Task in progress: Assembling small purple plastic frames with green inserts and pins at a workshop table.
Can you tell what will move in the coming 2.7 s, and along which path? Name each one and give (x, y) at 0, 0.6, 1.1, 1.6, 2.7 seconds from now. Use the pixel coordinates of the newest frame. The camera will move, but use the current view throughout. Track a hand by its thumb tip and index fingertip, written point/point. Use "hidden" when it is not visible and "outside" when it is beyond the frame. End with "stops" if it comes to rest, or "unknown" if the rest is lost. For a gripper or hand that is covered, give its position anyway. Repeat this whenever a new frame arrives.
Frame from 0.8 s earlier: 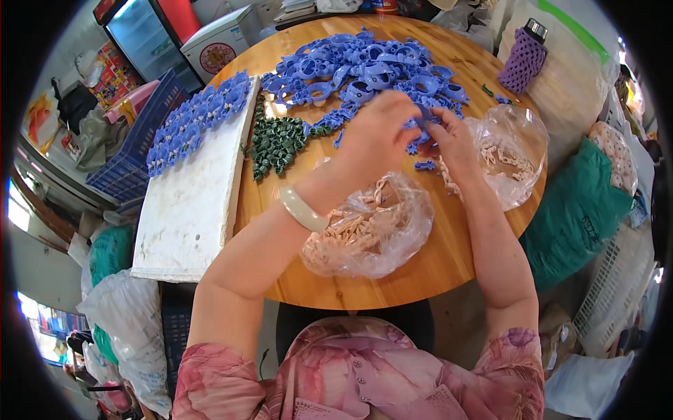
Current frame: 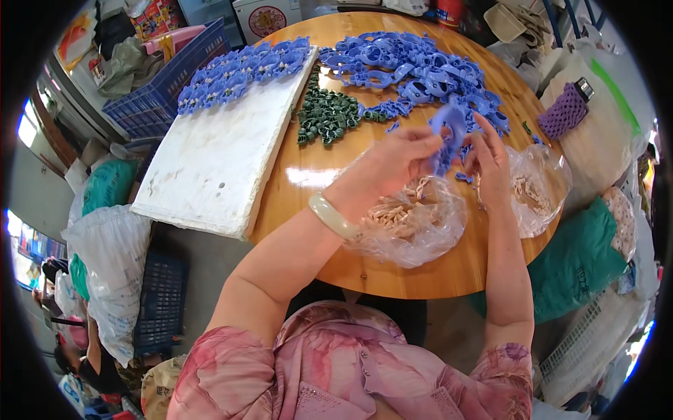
purple plastic frame: (447, 136) (354, 73) (367, 79) (409, 100) (413, 105)
small green insert: hidden (386, 117) (405, 114) (423, 118) (418, 124)
left hand: (436, 133)/(448, 135) (348, 78)/(360, 72) (360, 82)/(372, 78) (392, 108)/(412, 99) (401, 115)/(413, 98)
right hand: (471, 139)/(466, 126) (391, 118)/(390, 115) (413, 120)/(416, 117) (429, 128)/(434, 121) (424, 137)/(427, 128)

